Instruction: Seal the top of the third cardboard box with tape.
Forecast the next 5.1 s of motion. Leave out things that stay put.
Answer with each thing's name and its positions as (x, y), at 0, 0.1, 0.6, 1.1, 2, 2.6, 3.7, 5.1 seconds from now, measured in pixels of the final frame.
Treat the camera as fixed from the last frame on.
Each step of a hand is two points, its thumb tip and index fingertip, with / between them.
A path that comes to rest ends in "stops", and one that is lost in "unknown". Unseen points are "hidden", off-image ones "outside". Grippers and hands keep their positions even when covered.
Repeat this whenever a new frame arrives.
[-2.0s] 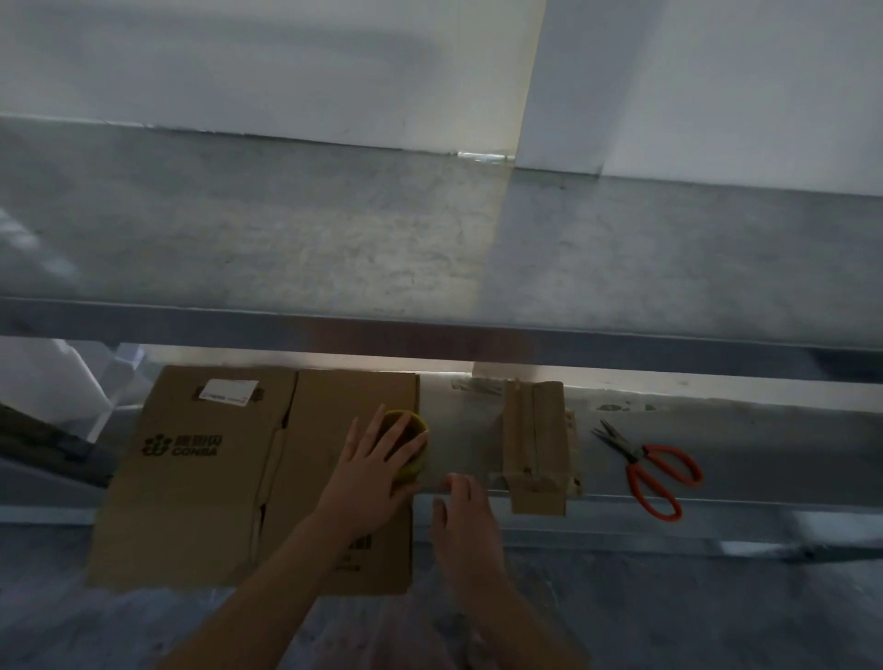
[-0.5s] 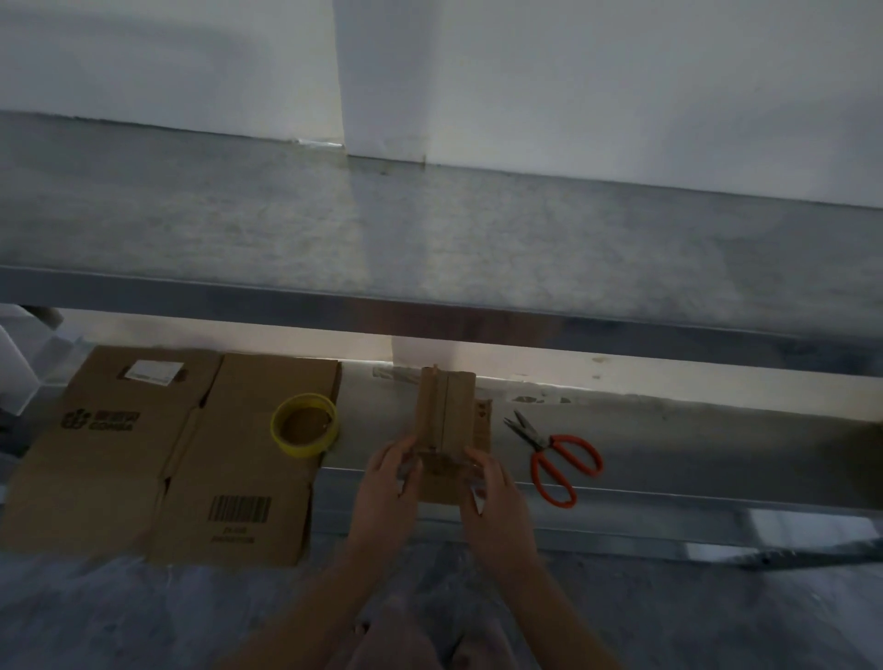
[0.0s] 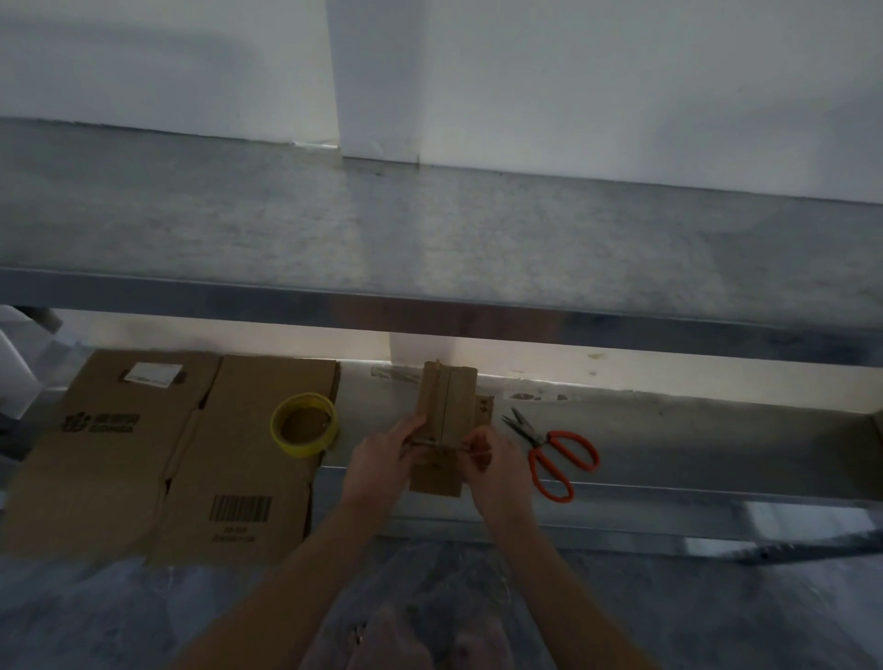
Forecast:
small cardboard box: (446, 424) (446, 423) (445, 421) (451, 423) (457, 436) (438, 441) (462, 429) (462, 429)
left hand: (418, 442)/(422, 409) (420, 440)/(423, 409) (416, 457)/(423, 406) (438, 452)/(436, 414) (428, 453)/(426, 389) (418, 476)/(402, 441) (297, 454)/(311, 426) (296, 452)/(308, 442)
right hand: (458, 452)/(462, 444) (458, 451)/(464, 443) (482, 457)/(472, 433) (462, 448)/(467, 427) (467, 474)/(502, 443) (462, 458)/(494, 437) (338, 469)/(347, 428) (331, 451)/(337, 437)

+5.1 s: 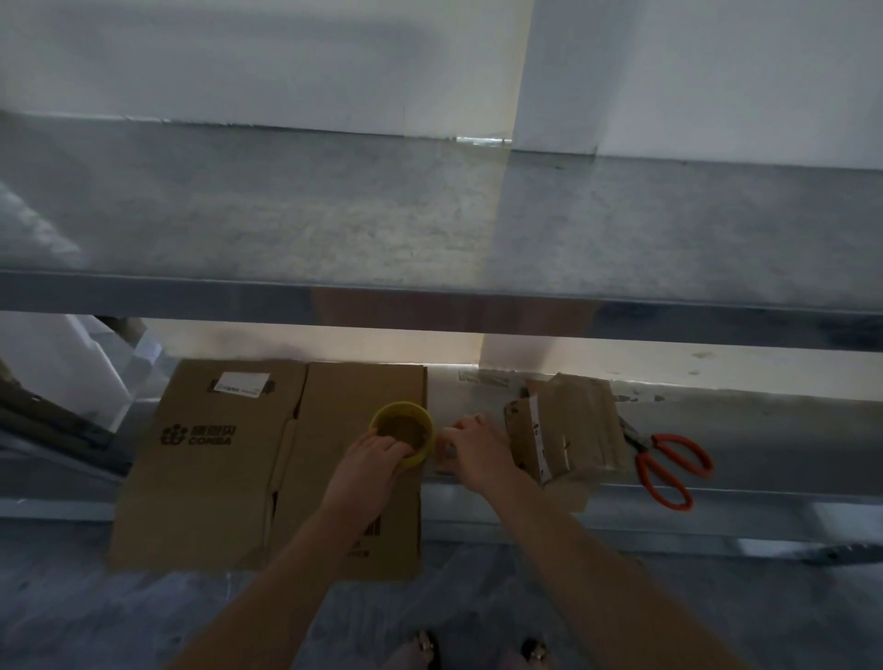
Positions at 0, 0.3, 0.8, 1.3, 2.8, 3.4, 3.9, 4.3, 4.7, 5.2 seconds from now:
yellow tape roll: (402, 434) (399, 434) (489, 487) (585, 486) (547, 458) (522, 458) (537, 458) (524, 458) (504, 457) (502, 458)
left hand: (404, 462)/(413, 451) (403, 460)/(413, 447) (495, 498)/(501, 470) (609, 506)/(599, 468) (568, 475)/(557, 449) (551, 473)/(530, 443) (560, 478)/(553, 419) (546, 480)/(539, 426) (525, 473)/(521, 445) (518, 479)/(519, 443)
right hand: (434, 460)/(437, 444) (444, 449)/(441, 444) (516, 486)/(534, 498) (626, 492)/(653, 501) (650, 467)/(661, 469) (611, 457)/(620, 460) (605, 478)/(609, 466) (600, 444)/(599, 424) (588, 447)/(595, 423) (587, 444)/(594, 422)

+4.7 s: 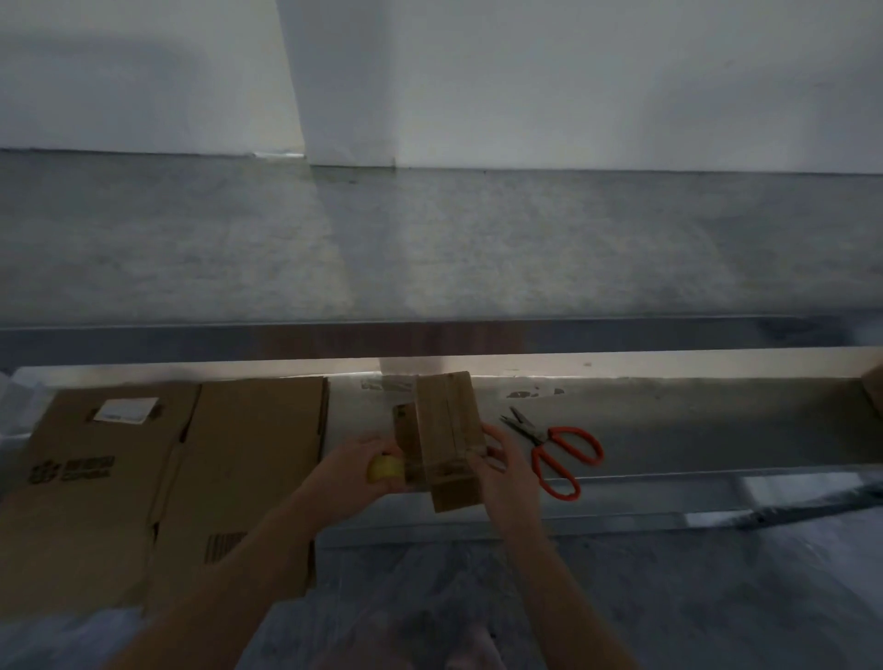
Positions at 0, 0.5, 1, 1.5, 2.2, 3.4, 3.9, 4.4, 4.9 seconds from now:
small cardboard box: (448, 435) (448, 435) (443, 433) (443, 433) (443, 433) (443, 433) (443, 433) (443, 433) (431, 435)
yellow tape roll: (385, 467) (382, 468) (383, 464) (385, 465) (384, 467) (378, 458) (377, 465) (377, 459) (363, 467)
red-handled scissors: (549, 448) (549, 448) (550, 447) (559, 456) (422, 559) (483, 566) (533, 442) stops
left hand: (407, 480)/(406, 452) (400, 487)/(402, 451) (398, 480)/(397, 453) (400, 479)/(396, 453) (395, 482)/(395, 456) (391, 472)/(389, 449) (393, 476)/(386, 453) (396, 473)/(390, 452) (372, 485)/(372, 461)
right hand: (470, 449)/(478, 424) (469, 446)/(478, 423) (559, 471)/(570, 442) (577, 479)/(576, 457) (414, 567)/(420, 565) (469, 570)/(498, 555) (528, 464)/(556, 443) (494, 511)/(510, 461) (434, 490)/(441, 451)

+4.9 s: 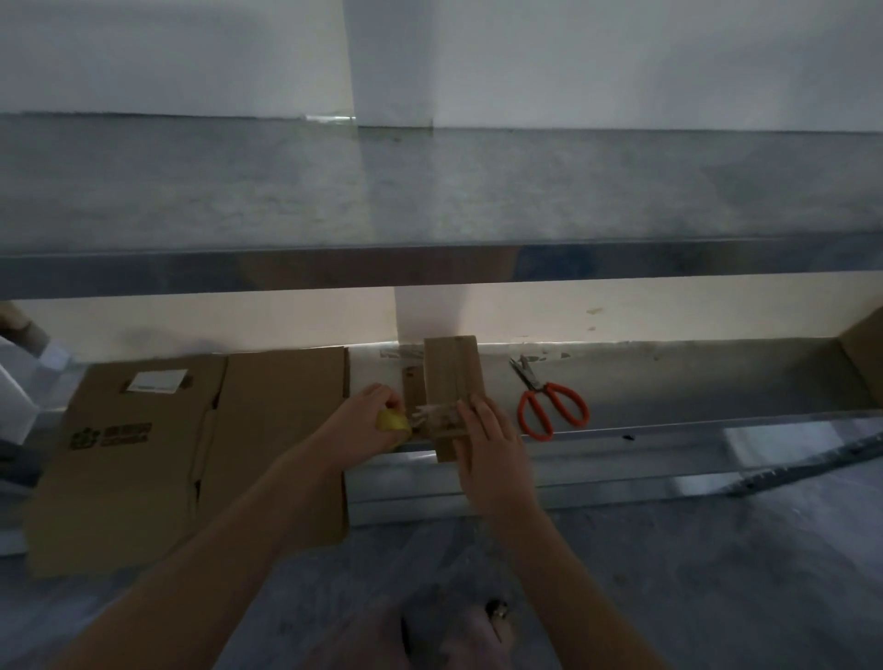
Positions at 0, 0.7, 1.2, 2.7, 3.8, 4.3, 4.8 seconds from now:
yellow tape roll: (393, 419) (343, 405) (348, 427) (311, 398) (336, 403) (348, 401) (353, 400)
left hand: (402, 435)/(402, 413) (359, 418)/(354, 393) (357, 437)/(363, 420) (332, 432)/(333, 400) (348, 434)/(357, 405) (366, 433)/(370, 399) (422, 439)/(412, 400)
right hand: (460, 438)/(463, 404) (467, 441)/(473, 398) (389, 441)/(398, 408) (380, 437)/(380, 440) (392, 450)/(402, 438) (420, 463)/(419, 444) (495, 444)/(504, 403)

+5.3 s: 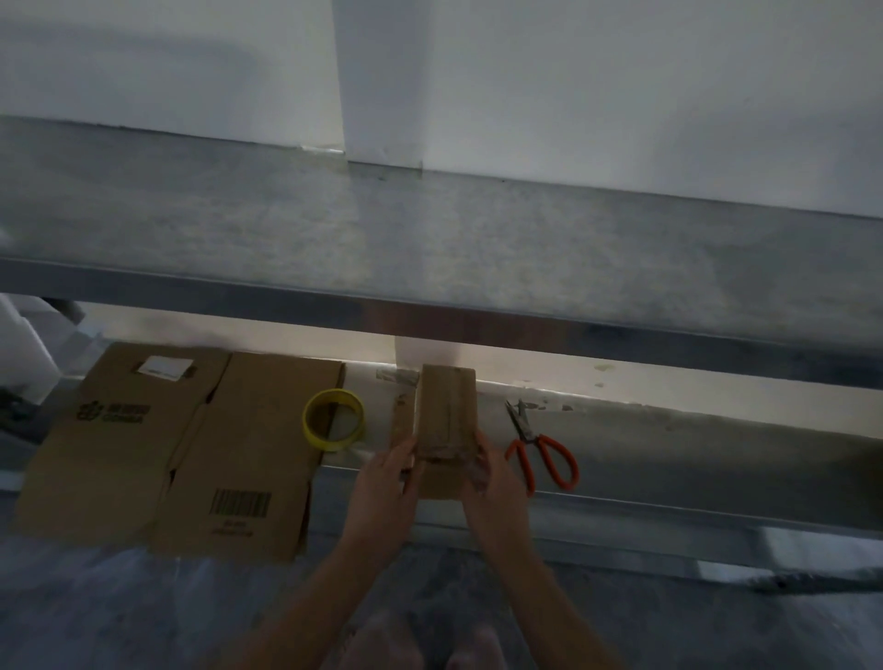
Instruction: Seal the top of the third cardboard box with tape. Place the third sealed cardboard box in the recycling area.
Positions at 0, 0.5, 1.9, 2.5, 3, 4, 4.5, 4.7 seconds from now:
small cardboard box: (444, 426) (466, 436) (464, 434) (459, 430) (457, 422) (477, 428) (463, 424) (463, 430)
left hand: (420, 459)/(420, 434) (454, 461)/(444, 424) (452, 440)/(444, 405) (453, 447)/(436, 411) (450, 444)/(435, 385) (448, 481)/(448, 442) (401, 479)/(404, 439) (388, 463)/(396, 416)
right hand: (458, 465)/(469, 430) (478, 467)/(486, 442) (492, 443)/(503, 425) (481, 469)/(483, 441) (479, 454)/(486, 426) (477, 478)/(498, 442) (464, 479)/(489, 438) (468, 481)/(487, 445)

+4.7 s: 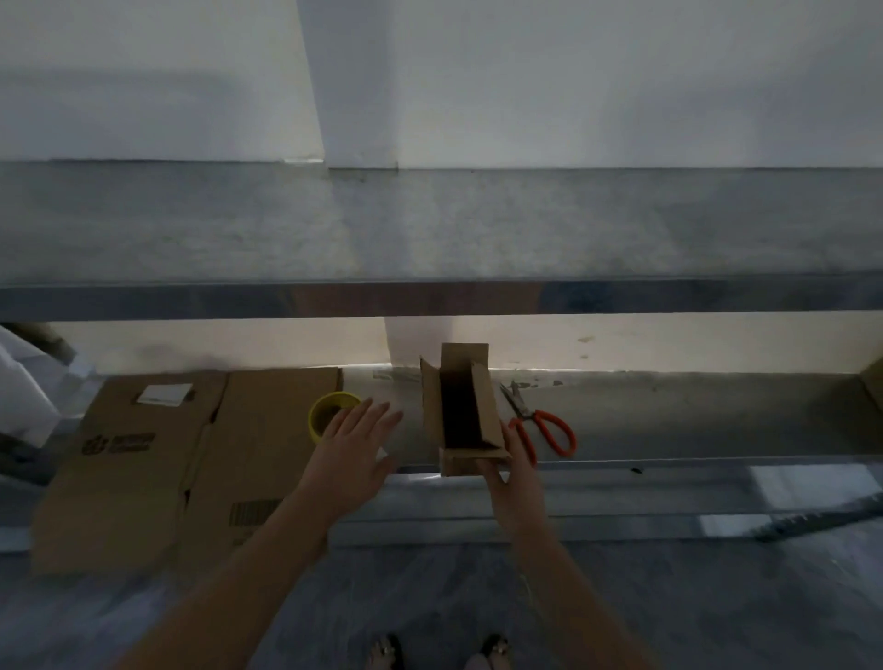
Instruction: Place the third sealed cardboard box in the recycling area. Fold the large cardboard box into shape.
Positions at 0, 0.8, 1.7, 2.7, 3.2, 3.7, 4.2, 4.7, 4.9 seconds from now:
small cardboard box: (464, 412) (855, 475) outside outside outside hidden hidden hidden hidden
large flattened cardboard box: (193, 467) (193, 467) (193, 467) (193, 467) (193, 467) (193, 467) (193, 467) (170, 471) (144, 477)
left hand: (396, 451)/(399, 407) (727, 498)/(720, 449) outside/(881, 424) outside/(873, 461) (563, 534)/(548, 472) (135, 553)/(123, 497) (76, 507)/(56, 489) (58, 500)/(42, 460) (28, 508)/(8, 462)
right hand: (474, 458)/(487, 422) (869, 536)/(874, 495) outside outside (592, 557)/(590, 491) (211, 544)/(225, 483) (267, 492)/(284, 459) (267, 478)/(306, 452) (255, 486)/(293, 451)

